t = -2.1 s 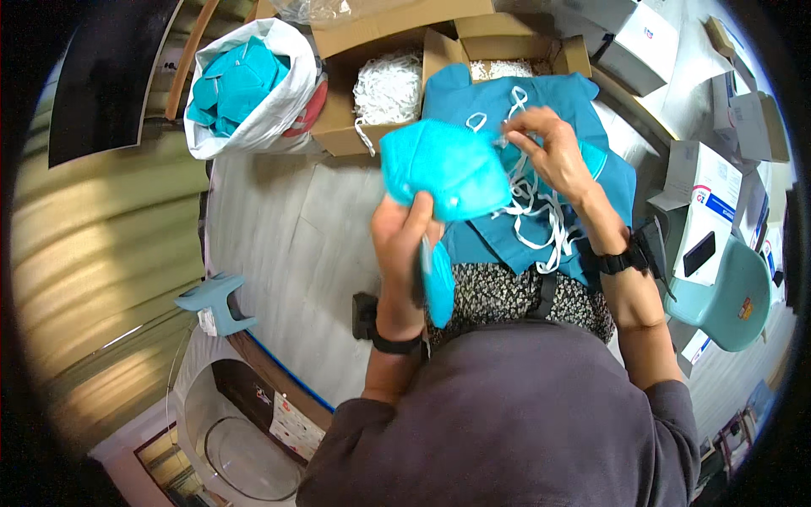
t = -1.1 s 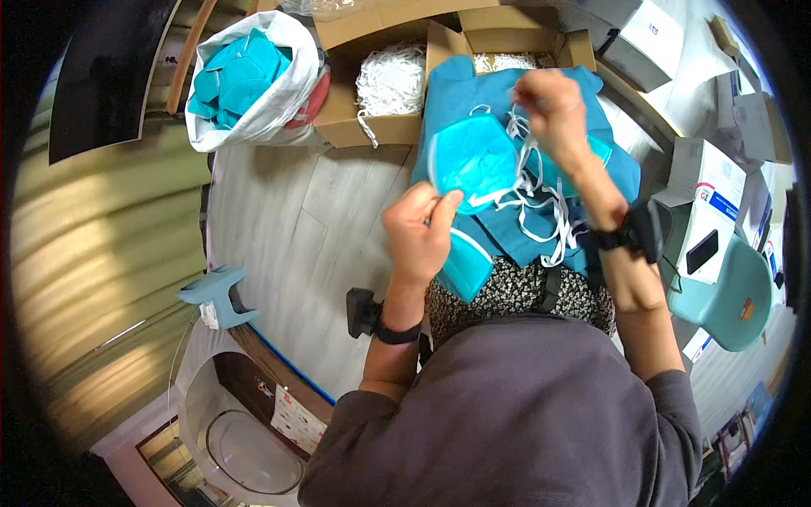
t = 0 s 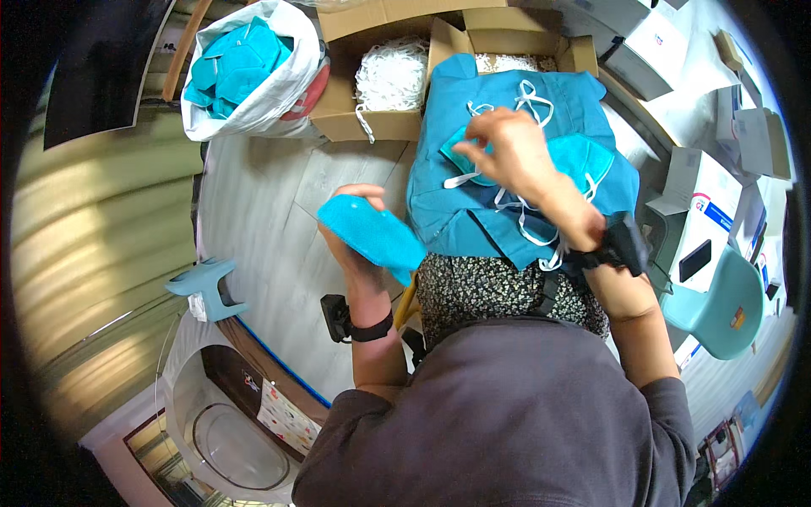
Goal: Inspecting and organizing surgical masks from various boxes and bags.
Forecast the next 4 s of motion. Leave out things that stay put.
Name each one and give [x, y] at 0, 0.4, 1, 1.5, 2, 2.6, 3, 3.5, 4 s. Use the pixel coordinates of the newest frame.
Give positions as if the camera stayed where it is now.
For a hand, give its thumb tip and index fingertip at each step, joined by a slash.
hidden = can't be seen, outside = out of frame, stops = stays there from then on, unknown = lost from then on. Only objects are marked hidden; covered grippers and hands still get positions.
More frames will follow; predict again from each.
stack of strapless teal masks: [390, 248] [454, 256] [490, 228] [496, 224] [496, 229] [492, 217] [433, 260] [483, 245] [475, 244]
teal folded mask: [466, 152] [441, 143] [445, 139] [470, 123] [476, 148] [433, 135] [465, 144] [473, 142] [441, 152]
left hand: [357, 193]/[376, 191] [449, 190]/[438, 177] [465, 160]/[463, 142] [461, 163]/[460, 157] [456, 182]/[450, 177] [452, 164]/[424, 145] [444, 190]/[437, 206] [464, 183]/[462, 177] [444, 177]/[443, 183]
right hand: [467, 146]/[478, 135] [469, 138]/[472, 124] [487, 178]/[471, 151] [486, 175]/[490, 162] [526, 136]/[517, 126] [472, 167]/[481, 155] [509, 149]/[498, 73] [489, 128]/[498, 115] [521, 99]/[522, 88]

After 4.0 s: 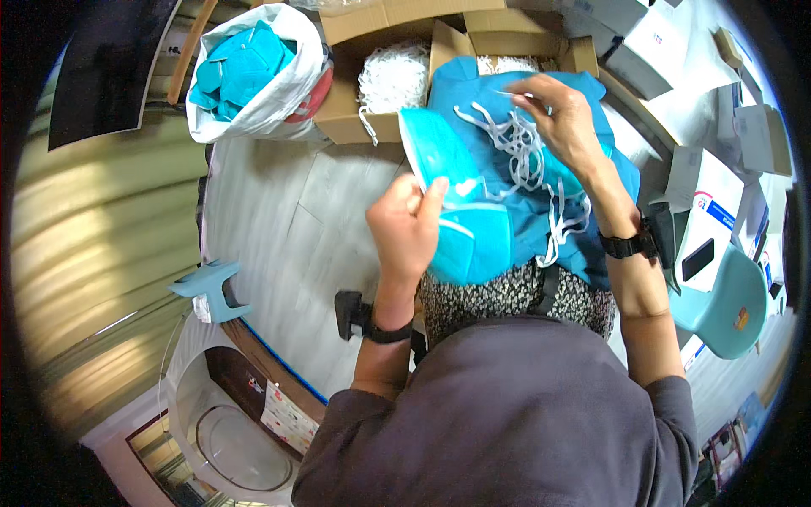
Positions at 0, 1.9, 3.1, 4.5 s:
stack of strapless teal masks: [473, 243] [513, 228] [454, 245] [523, 223]
teal folded mask: hidden [515, 130] [502, 142] [472, 123]
left hand: [442, 178]/[441, 184] [509, 164]/[506, 159] [483, 163]/[511, 170] [494, 160]/[482, 139]
right hand: [515, 101]/[516, 89] [525, 168]/[532, 161] [529, 135]/[513, 85] [511, 155]/[511, 148]

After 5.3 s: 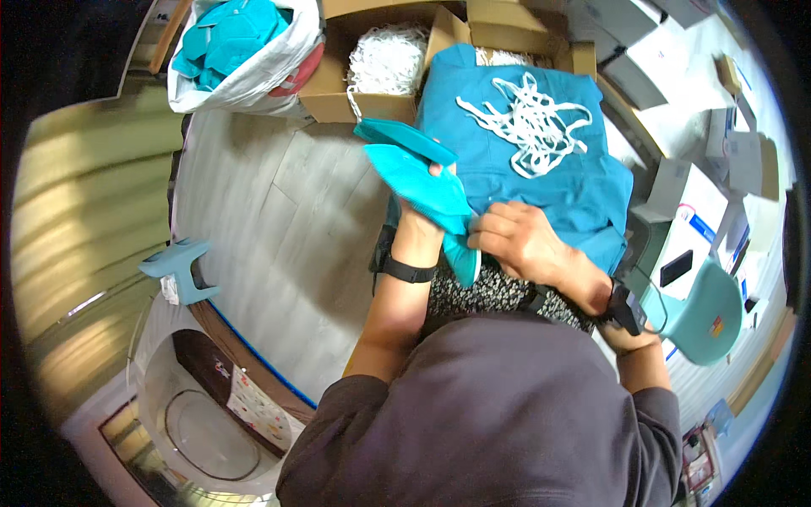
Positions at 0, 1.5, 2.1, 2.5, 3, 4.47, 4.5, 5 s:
bunch of white elastic straps: [532, 124] [503, 139] [467, 104] hidden hidden hidden hidden hidden
stack of white mask packets: hidden hidden hidden hidden hidden [615, 69] [614, 88] [502, 165]
left hand: [401, 142]/[416, 146] [505, 143]/[488, 66] [475, 110]/[479, 97] [380, 53]/[321, 31] [482, 104]/[467, 72] [592, 85]/[566, 49] [604, 91]/[577, 59] [497, 145]/[507, 118]
right hand: [492, 255]/[475, 245] [514, 171]/[511, 153] [547, 117]/[523, 107] [602, 119]/[592, 113] unknown

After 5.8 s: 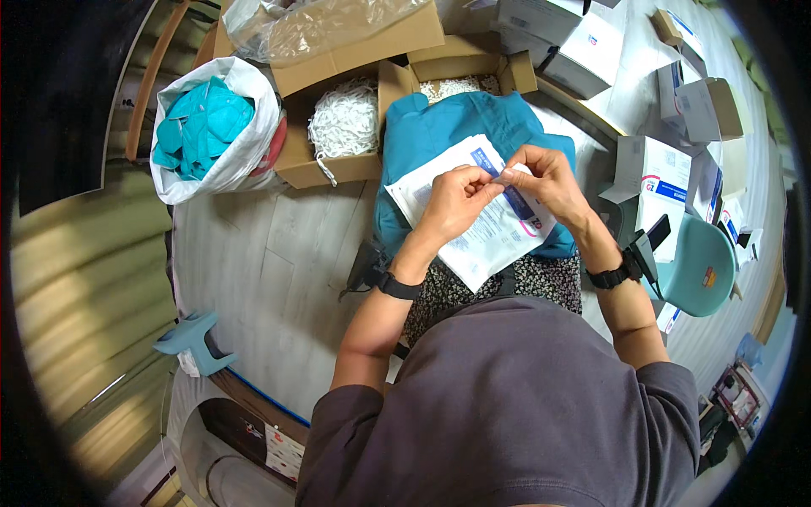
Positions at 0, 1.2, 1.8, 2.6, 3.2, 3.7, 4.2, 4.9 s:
stack of white mask packets: [474, 213] [461, 207] [460, 210] [469, 228] [454, 195] [485, 224] [462, 172] [464, 205]
left hand: [496, 194]/[491, 188] [465, 168]/[463, 154] [479, 178]/[476, 175] [458, 149]/[450, 152] [469, 145]/[468, 131] [491, 210]/[495, 215] [462, 115]/[453, 110] [475, 147]/[467, 147]
right hand: [504, 172]/[510, 176] [492, 159]/[490, 141] [498, 170]/[502, 168] [506, 157]/[511, 158] [482, 138]/[481, 135] [497, 144]/[501, 146] [495, 127]/[497, 135] [483, 125]/[494, 133]

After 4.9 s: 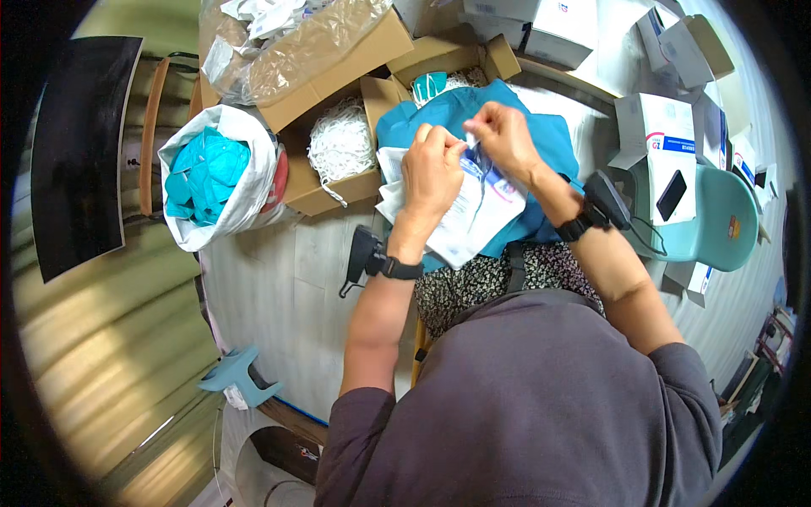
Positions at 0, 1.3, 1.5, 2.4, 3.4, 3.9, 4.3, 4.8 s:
stack of white mask packets: [464, 205] [443, 196] [441, 193] [455, 171] [467, 147] [469, 125] [497, 124] [540, 87]
bunch of teal masks with straps: hidden hidden hidden hidden hidden [461, 131] [485, 130] [487, 118]
left hand: [461, 146]/[453, 147] [417, 144]/[409, 156] [429, 162]/[418, 162] [440, 151]/[447, 163] [430, 125]/[433, 133] [369, 109]/[405, 96] [385, 104]/[446, 92] [431, 116]/[464, 91]
right hand: [467, 122]/[481, 127] [475, 219]/[460, 210] [484, 206]/[465, 194] [469, 193]/[442, 156] [482, 176]/[472, 137] [526, 99]/[525, 101] [568, 89]/[564, 95] [609, 73]/[604, 77]

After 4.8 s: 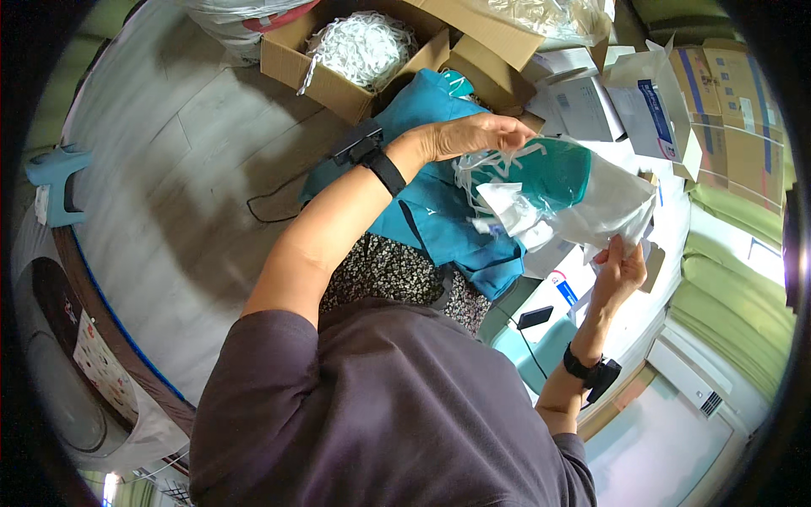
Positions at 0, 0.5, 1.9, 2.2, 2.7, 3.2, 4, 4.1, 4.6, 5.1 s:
stack of white mask packets: [580, 200] [634, 218] outside hidden hidden hidden hidden hidden hidden hidden
bunch of teal masks with straps: [532, 175] [492, 153] [481, 162] [501, 159] [524, 232] stops
teal folded mask: hidden hidden hidden hidden [464, 174] [523, 181] [575, 201] [562, 193] [463, 149] [446, 124]
teal folded mask: hidden hidden hidden hidden hidden hidden hidden hidden [467, 183] [548, 190]
left hand: [522, 138]/[536, 143] [491, 140]/[494, 131] [474, 174]/[480, 146] [481, 157]/[476, 130] [446, 170]/[447, 164] [484, 175]/[484, 163] [447, 215]/[425, 245] [439, 171]/[434, 228] [432, 116]/[448, 132] [493, 156]/[494, 156]
right hand: [617, 237]/[611, 234] [638, 258]/[640, 263] [554, 86]/[544, 85] [542, 170]/[520, 167] [498, 220]/[523, 197] [544, 190]/[536, 187] [569, 189]/[561, 185] [556, 182]/[549, 178] [477, 186]/[488, 173] [566, 213]/[576, 213]

